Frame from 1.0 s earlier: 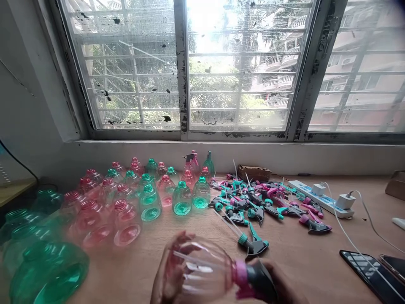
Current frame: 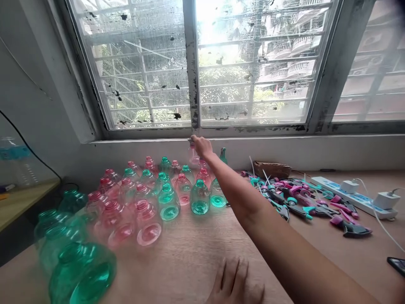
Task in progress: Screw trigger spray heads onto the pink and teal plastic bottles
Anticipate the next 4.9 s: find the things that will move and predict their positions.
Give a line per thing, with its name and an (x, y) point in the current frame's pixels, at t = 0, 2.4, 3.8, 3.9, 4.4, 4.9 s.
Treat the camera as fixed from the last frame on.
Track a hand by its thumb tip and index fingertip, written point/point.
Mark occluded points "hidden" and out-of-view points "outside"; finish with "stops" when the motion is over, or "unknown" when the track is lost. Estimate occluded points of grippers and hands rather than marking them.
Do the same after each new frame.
teal plastic bottle: (84, 274) (243, 271) (248, 268) (250, 270) (256, 279) (256, 273)
black and teal trigger spray head: hidden (291, 264) (323, 286) (319, 285) (326, 293) (329, 294)
left hand: (253, 300)/(258, 282) (241, 298)/(232, 257) (250, 303)/(230, 240) outside/(231, 243) outside/(230, 239) (254, 290)/(225, 237)
right hand: (191, 146)/(191, 140) (294, 280)/(282, 240) (323, 274)/(296, 269) (319, 271)/(293, 264) (313, 303)/(302, 280) (312, 296)/(298, 281)

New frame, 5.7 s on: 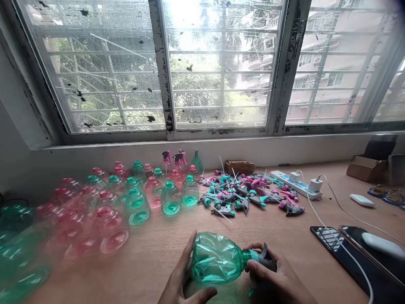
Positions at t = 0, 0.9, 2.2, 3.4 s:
left hand: (211, 283)/(195, 233) (209, 287)/(193, 236) (212, 296)/(190, 231) (207, 280)/(194, 233)

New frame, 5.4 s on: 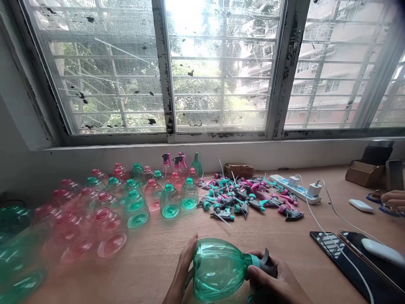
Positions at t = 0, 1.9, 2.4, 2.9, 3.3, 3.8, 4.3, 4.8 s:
black and teal trigger spray head: (265, 265) (262, 272) (261, 272) (262, 271) (263, 270) (262, 270) (262, 273) (262, 276)
left hand: (211, 299)/(196, 241) (207, 292)/(193, 239) unknown
right hand: (249, 266)/(246, 264) (246, 280)/(242, 265) (246, 283)/(241, 265) (248, 280)/(243, 264) (249, 277)/(242, 266) (247, 278)/(241, 266) (246, 281)/(241, 268) (246, 289)/(240, 270)

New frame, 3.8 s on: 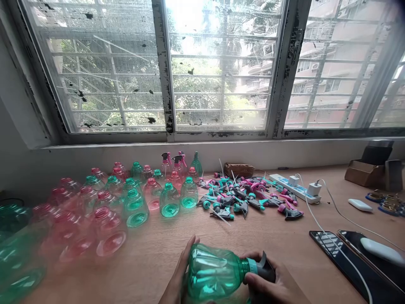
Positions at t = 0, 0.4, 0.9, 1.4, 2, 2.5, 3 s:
teal plastic bottle: (214, 272) (212, 271) (212, 272) (213, 274) (210, 279) (211, 280) (213, 277)
black and teal trigger spray head: (262, 269) (262, 273) (261, 275) (263, 271) (262, 279) (260, 278) (263, 271)
right hand: (247, 278)/(240, 266) (246, 281)/(240, 268) (245, 288)/(239, 269) (247, 281)/(241, 267) (246, 295)/(239, 274) (244, 291)/(240, 274) (247, 280)/(242, 269)

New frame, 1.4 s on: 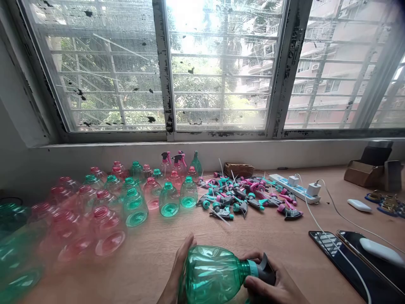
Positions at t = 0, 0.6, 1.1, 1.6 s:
left hand: outside/(190, 237) (188, 251)/(195, 249) outside/(194, 251) (208, 290)/(192, 237)
right hand: (247, 281)/(240, 267) (246, 294)/(239, 274) (243, 291)/(239, 274) (246, 280)/(241, 269)

